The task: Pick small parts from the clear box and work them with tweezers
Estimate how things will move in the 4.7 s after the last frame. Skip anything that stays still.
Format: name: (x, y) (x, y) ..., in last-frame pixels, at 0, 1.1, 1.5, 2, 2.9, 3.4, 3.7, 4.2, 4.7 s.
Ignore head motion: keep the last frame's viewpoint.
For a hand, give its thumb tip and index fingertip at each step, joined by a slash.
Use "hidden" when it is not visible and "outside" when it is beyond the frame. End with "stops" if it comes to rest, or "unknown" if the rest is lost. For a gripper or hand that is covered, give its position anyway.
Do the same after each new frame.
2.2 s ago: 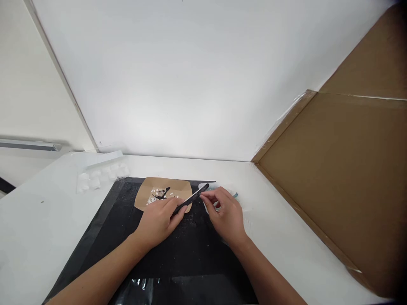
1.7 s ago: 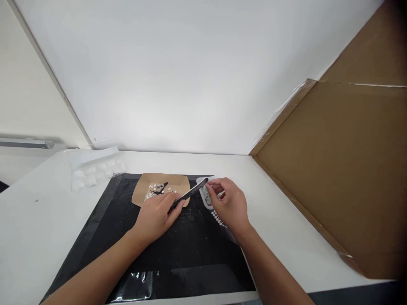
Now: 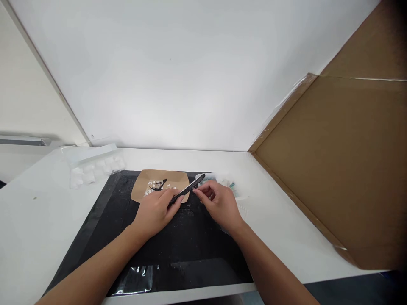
black tweezers: (188, 189) (174, 177) (169, 174) (168, 174) (166, 173) (167, 173) (167, 173) (172, 177) (179, 180)
left hand: (181, 198)/(180, 193) (170, 186)/(168, 184) (166, 182)/(166, 181) (165, 181)/(165, 180) (163, 180)/(163, 180) (163, 180)/(164, 180) (164, 181)/(164, 181) (170, 184)/(170, 178) (177, 189)/(178, 184)
right hand: (196, 188)/(199, 193) (196, 185)/(195, 195) (184, 184)/(178, 182) (181, 189)/(174, 187) (184, 189)/(171, 184) (177, 194)/(175, 193) (179, 191)/(177, 190) (188, 185)/(180, 182) (194, 183)/(191, 180)

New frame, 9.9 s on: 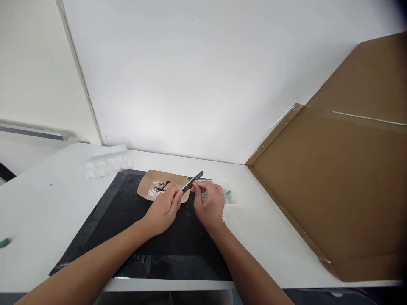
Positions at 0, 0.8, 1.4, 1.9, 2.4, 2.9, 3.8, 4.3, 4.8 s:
tiny dark part: (193, 184) (192, 185) (191, 184) (195, 181) (184, 190) (189, 185) (186, 188) (186, 187) (189, 185)
right hand: (195, 185)/(194, 186) (196, 184)/(195, 185) (195, 183)/(194, 185) (197, 183)/(195, 184) (188, 189)/(187, 193) stops

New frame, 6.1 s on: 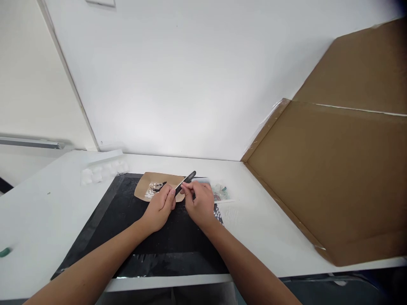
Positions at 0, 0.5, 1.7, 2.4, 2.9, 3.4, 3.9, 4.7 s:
tiny dark part: (182, 185) (175, 192) (181, 187) (181, 189) hidden hidden hidden (186, 188)
right hand: (182, 188)/(181, 191) (181, 189)/(180, 193) (185, 187)/(183, 190) (184, 192)/(182, 192) (168, 257)/(168, 255) (169, 249)/(168, 247) (168, 243)/(168, 243) (187, 190)/(188, 191)

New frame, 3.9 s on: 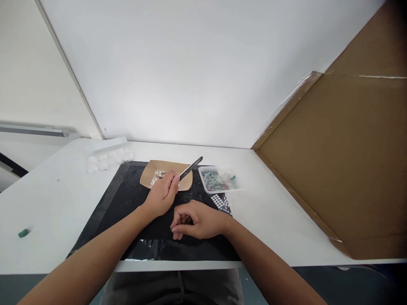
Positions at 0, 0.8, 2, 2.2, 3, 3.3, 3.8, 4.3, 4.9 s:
right hand: (174, 231)/(175, 230) (194, 178)/(195, 179) (193, 180)/(194, 183) (194, 180)/(194, 182) (193, 180)/(192, 182) (191, 182)/(190, 184) (194, 178)/(193, 181) (194, 178)/(194, 181) (191, 181)/(190, 184)

